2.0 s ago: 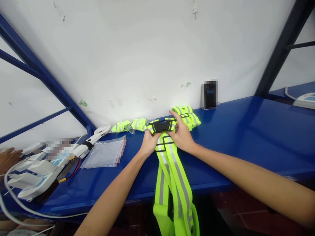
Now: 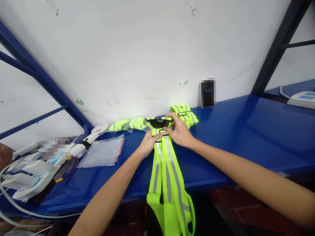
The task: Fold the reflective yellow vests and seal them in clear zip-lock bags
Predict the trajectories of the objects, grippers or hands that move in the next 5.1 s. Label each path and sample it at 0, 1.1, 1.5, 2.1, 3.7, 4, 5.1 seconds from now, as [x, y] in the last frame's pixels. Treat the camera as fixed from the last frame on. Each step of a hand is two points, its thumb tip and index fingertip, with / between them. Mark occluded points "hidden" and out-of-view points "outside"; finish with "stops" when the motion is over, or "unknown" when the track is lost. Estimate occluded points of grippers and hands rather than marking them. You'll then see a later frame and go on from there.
reflective yellow strap vest: [166, 165] [166, 165] [165, 161] [168, 157] [169, 154] [169, 153] [167, 156]
left hand: [164, 133]/[165, 129] [158, 131]/[156, 126] [146, 128]/[155, 121] [165, 131]/[170, 132] unknown
right hand: [166, 128]/[164, 119] [159, 138]/[157, 124] [160, 133]/[161, 119] [164, 124]/[168, 111] [169, 122]/[172, 109] [168, 122]/[172, 109] [168, 125]/[171, 112]

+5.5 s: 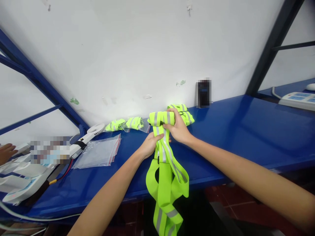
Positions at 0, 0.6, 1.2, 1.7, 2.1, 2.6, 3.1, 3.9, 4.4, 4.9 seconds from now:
reflective yellow strap vest: [164, 156] [163, 155] [158, 162] [159, 156] [161, 155] [158, 150] [155, 148] [150, 154] [157, 147] [157, 137]
left hand: [166, 134]/[168, 133] [165, 135]/[166, 131] [162, 135]/[161, 129] [158, 132]/[156, 122] [165, 136]/[161, 126] [162, 137]/[162, 130] [162, 135]/[162, 130] [160, 135]/[157, 127] [149, 127]/[152, 122] [159, 134]/[159, 124]
right hand: [166, 125]/[166, 113] [164, 125]/[164, 114] [162, 134]/[160, 130] [158, 132]/[157, 118] [159, 128]/[161, 115] [162, 125]/[165, 112] [162, 123]/[165, 108] [160, 135]/[155, 133] [159, 137]/[155, 127] [163, 128]/[165, 120]

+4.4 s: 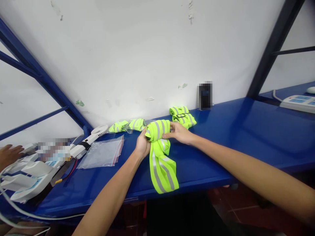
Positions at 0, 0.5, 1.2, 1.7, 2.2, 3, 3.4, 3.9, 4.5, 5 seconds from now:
reflective yellow strap vest: [160, 147] [160, 138] [160, 141] [158, 143] [156, 143] [155, 145] [152, 140] [162, 126] [154, 131] [154, 135]
left hand: [153, 128]/[155, 123] [163, 135]/[162, 125] [167, 140]/[166, 136] [165, 139]/[165, 132] [156, 137]/[160, 131] [148, 133]/[156, 127] [147, 129]/[157, 126] [148, 128]/[138, 115] [153, 126]/[147, 116] [152, 129]/[152, 123]
right hand: [162, 138]/[158, 128] [166, 129]/[168, 122] [167, 131]/[160, 120] [166, 135]/[157, 123] [168, 138]/[154, 130] [164, 147]/[155, 137] [162, 139]/[156, 132] [164, 124]/[164, 126] [158, 139]/[157, 136] [158, 148]/[157, 142]

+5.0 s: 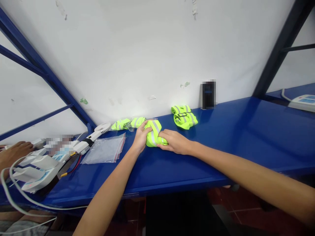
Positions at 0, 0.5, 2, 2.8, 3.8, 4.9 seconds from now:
reflective yellow strap vest: [155, 134] [160, 136] [165, 133] [166, 135] [161, 128] [161, 127]
clear zip-lock bag: [104, 149] [104, 149] [104, 149] [107, 151] [134, 138] [141, 132]
left hand: [153, 128]/[153, 121] [159, 132]/[159, 127] [164, 137]/[161, 124] [123, 144]/[120, 150] [151, 130]/[153, 133] [160, 139]/[155, 124]
right hand: [158, 146]/[158, 141] [161, 133]/[163, 134] [162, 128]/[165, 124] [164, 126]/[167, 125] [160, 119]/[164, 119] [161, 117]/[165, 117]

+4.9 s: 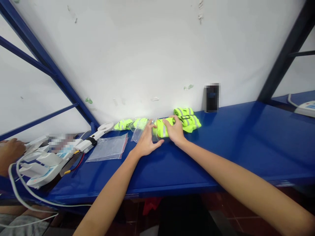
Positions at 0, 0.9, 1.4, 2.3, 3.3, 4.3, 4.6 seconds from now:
reflective yellow strap vest: [163, 128] [158, 132] [154, 134] [153, 164] [154, 162] stops
clear zip-lock bag: [144, 132] [144, 135] [144, 136] [152, 163] [153, 161] stops
left hand: [162, 140]/[157, 125] [161, 141]/[159, 123] [162, 142]/[160, 125] [136, 123]/[139, 125] [152, 138]/[155, 133] [148, 132]/[147, 137] [148, 134]/[149, 138]
right hand: [164, 119]/[168, 119] [160, 125]/[160, 125] [157, 132]/[159, 125] [157, 140]/[155, 144] [158, 137]/[157, 139] [157, 139]/[155, 137] [159, 136]/[157, 136]

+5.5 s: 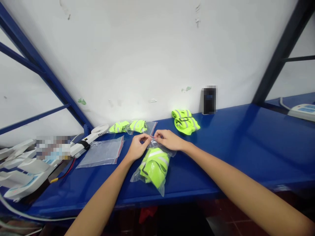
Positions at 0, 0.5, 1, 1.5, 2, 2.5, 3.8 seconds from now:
reflective yellow strap vest: [155, 167] [156, 167] [156, 166] [154, 170] [148, 140] [144, 148] [133, 121]
clear zip-lock bag: [154, 165] [154, 165] [154, 165] [154, 167] [148, 140] [144, 145] [134, 120]
reflective yellow strap vest: [188, 125] [188, 125] [188, 125] [188, 125] [188, 125] [188, 125] [167, 146]
clear zip-lock bag: [102, 153] [102, 153] [102, 153] [102, 153] [102, 153] [102, 153] [120, 148]
left hand: [152, 139]/[152, 142] [153, 140]/[153, 143] [154, 141]/[155, 143] [154, 142]/[154, 146] [132, 134]/[132, 137] [128, 128]/[134, 128] [140, 135]/[142, 131]
right hand: [157, 140]/[156, 142] [155, 140]/[155, 142] [155, 140]/[155, 143] [170, 150]/[176, 156] [196, 146]/[199, 155] [148, 155]/[152, 157] [168, 147]/[163, 138]

